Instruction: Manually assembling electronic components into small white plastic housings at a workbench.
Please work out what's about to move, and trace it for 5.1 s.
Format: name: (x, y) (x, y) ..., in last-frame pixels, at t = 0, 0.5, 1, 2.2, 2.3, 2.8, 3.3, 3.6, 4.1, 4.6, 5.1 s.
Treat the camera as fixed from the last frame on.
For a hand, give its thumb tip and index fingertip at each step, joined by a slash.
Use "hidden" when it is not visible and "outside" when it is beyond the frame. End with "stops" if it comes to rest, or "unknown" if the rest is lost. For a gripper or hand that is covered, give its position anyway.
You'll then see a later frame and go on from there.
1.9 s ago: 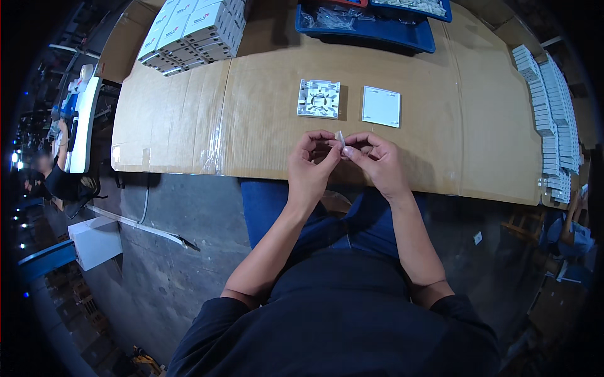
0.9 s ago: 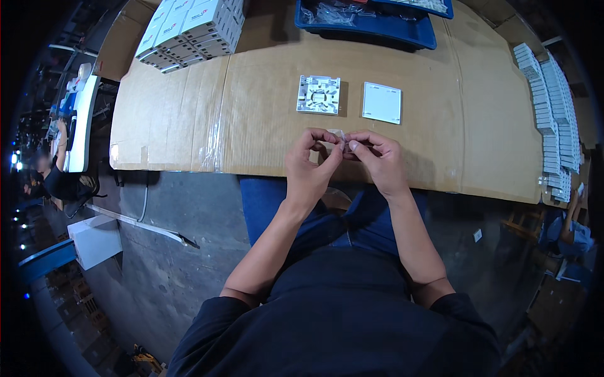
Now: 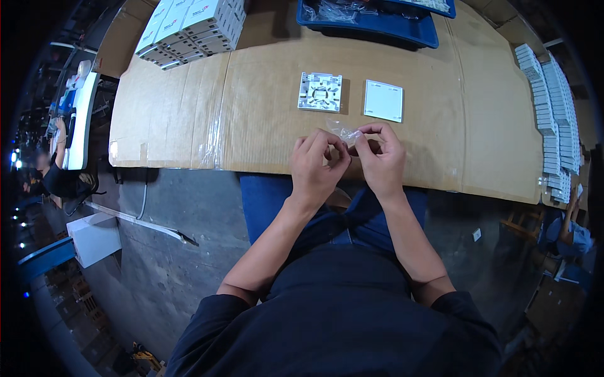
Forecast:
small clear plastic bag: (343, 133) (344, 131) (342, 137) (342, 147) (342, 148) (341, 163) (336, 150) (339, 147) (341, 149) (342, 147) (339, 145)
small metal screw: hidden hidden hidden hidden hidden hidden hidden hidden hidden outside (432, 9)
left hand: (342, 152)/(338, 147) (331, 130)/(338, 137) (326, 129)/(332, 124) (351, 156)/(346, 134) (352, 154)/(350, 141) (339, 136)/(357, 152) (330, 126)/(350, 147) (330, 124)/(351, 146) (333, 126)/(355, 149) (333, 126)/(357, 147) (326, 120)/(355, 141)
right hand: (353, 139)/(357, 135) (360, 137)/(361, 125) (353, 140)/(349, 136) (360, 137)/(348, 143) (364, 139)/(346, 146) (367, 131)/(341, 132) (408, 71)/(400, 70) (440, 4)/(438, 2) outside outside (441, 10)/(436, 5)

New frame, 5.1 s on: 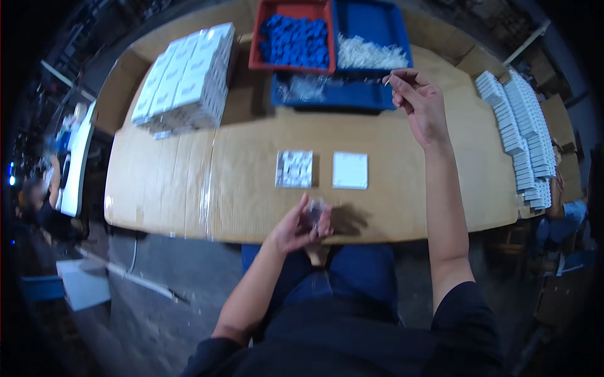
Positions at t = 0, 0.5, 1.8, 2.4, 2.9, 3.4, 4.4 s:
white wall plug: hidden hidden hidden hidden hidden (398, 36) (326, 213)
left hand: (302, 192)/(329, 209) (306, 193)/(330, 205) (306, 195)/(329, 202) (305, 198)/(334, 205) (307, 201)/(336, 208) (307, 203)/(334, 209) (314, 197)/(336, 206)
right hand: (394, 81)/(391, 75) (325, 202)/(324, 198) (324, 194)/(317, 195) (397, 47)/(392, 43) (391, 49)/(387, 45) (399, 38)/(400, 34) (330, 206)/(328, 202)

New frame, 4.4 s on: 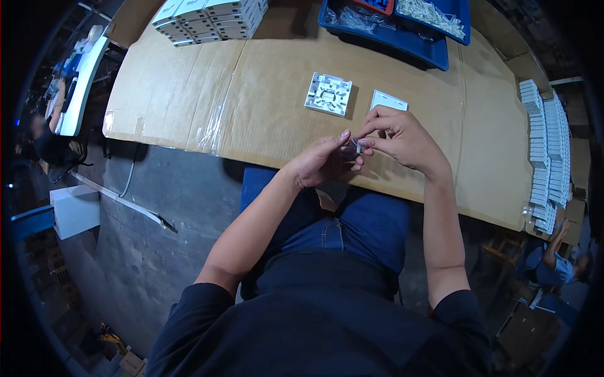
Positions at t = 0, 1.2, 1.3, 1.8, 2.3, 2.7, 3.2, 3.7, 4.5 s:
right hand: (364, 141)/(362, 136) (346, 142)/(344, 147) (344, 144)/(343, 151) (345, 142)/(347, 149) (409, 62)/(405, 64) (436, 14)/(436, 13) (427, 2)/(426, 1) (425, 0)/outside outside

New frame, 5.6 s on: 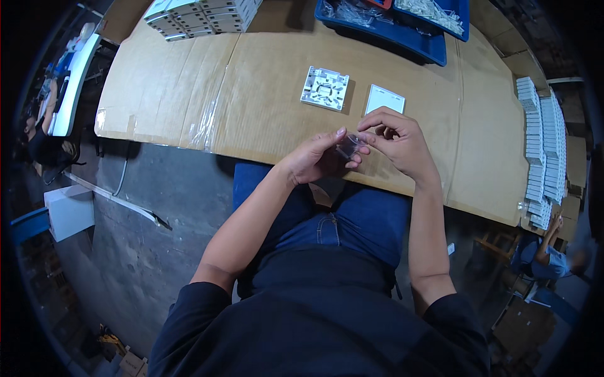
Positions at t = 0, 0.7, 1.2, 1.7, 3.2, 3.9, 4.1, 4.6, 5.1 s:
white wall plug: hidden hidden hidden hidden (449, 25) (494, 20) (460, 39) (358, 134) (366, 127)
right hand: (365, 135)/(364, 128) (352, 138)/(345, 139) (348, 136)/(343, 140) (410, 71)/(403, 72) (449, 26)/(453, 24) (504, 29)/(499, 17) (471, 44)/(466, 34) (367, 134)/(365, 128) (371, 129)/(370, 122)

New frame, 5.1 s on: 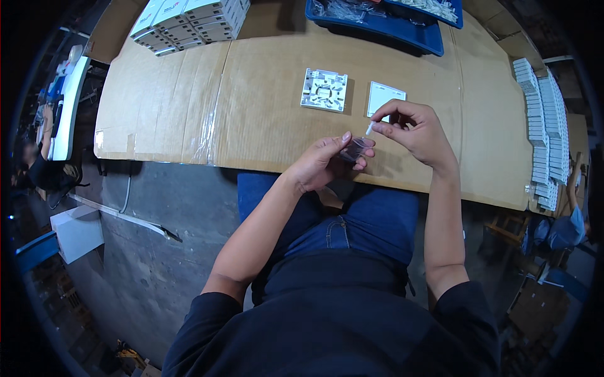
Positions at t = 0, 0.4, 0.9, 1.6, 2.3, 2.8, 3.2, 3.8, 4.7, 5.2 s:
white wall plug: (370, 128) (357, 143) hidden hidden hidden hidden hidden hidden hidden hidden
thin translucent tube: hidden hidden hidden hidden hidden hidden outside (493, 28) (383, 137) (362, 139)
right hand: (375, 130)/(373, 123) (365, 147)/(361, 141) (360, 146)/(352, 150) (350, 145)/(344, 150) (438, 17)/(436, 16) outside/(429, 1) outside (493, 45)/(479, 37) (399, 144)/(401, 141) (376, 139)/(372, 133)

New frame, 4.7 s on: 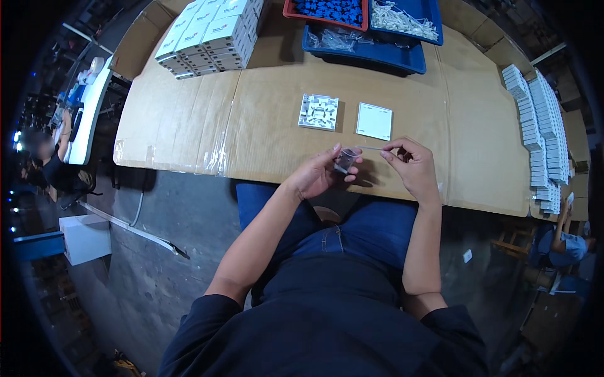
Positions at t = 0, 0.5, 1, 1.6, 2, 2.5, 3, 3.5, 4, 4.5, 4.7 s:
small clear plastic bag: (346, 160) (347, 161) (345, 166) (361, 164) (365, 168) (354, 166) (351, 162) (345, 162) (341, 158) (349, 163) (345, 155)
thin translucent tube: (370, 148) (350, 150) hidden hidden hidden hidden hidden hidden hidden hidden hidden
left hand: (336, 142)/(357, 151) (341, 143)/(361, 152) (343, 147)/(357, 157) (353, 163)/(362, 168) (357, 164)/(358, 159) (347, 158)/(345, 153) (345, 154)/(343, 151) (341, 156)/(339, 150) (324, 144)/(338, 147) (332, 153)/(336, 149) (334, 153)/(336, 151)
right hand: (385, 154)/(387, 151) (362, 149)/(358, 144) (357, 160)/(355, 159) (365, 165)/(373, 162) (375, 162)/(386, 143) (367, 157)/(365, 150) (363, 150)/(360, 147) (351, 152)/(350, 148) (353, 156)/(352, 152) (361, 164)/(358, 158) (356, 161)/(356, 155)

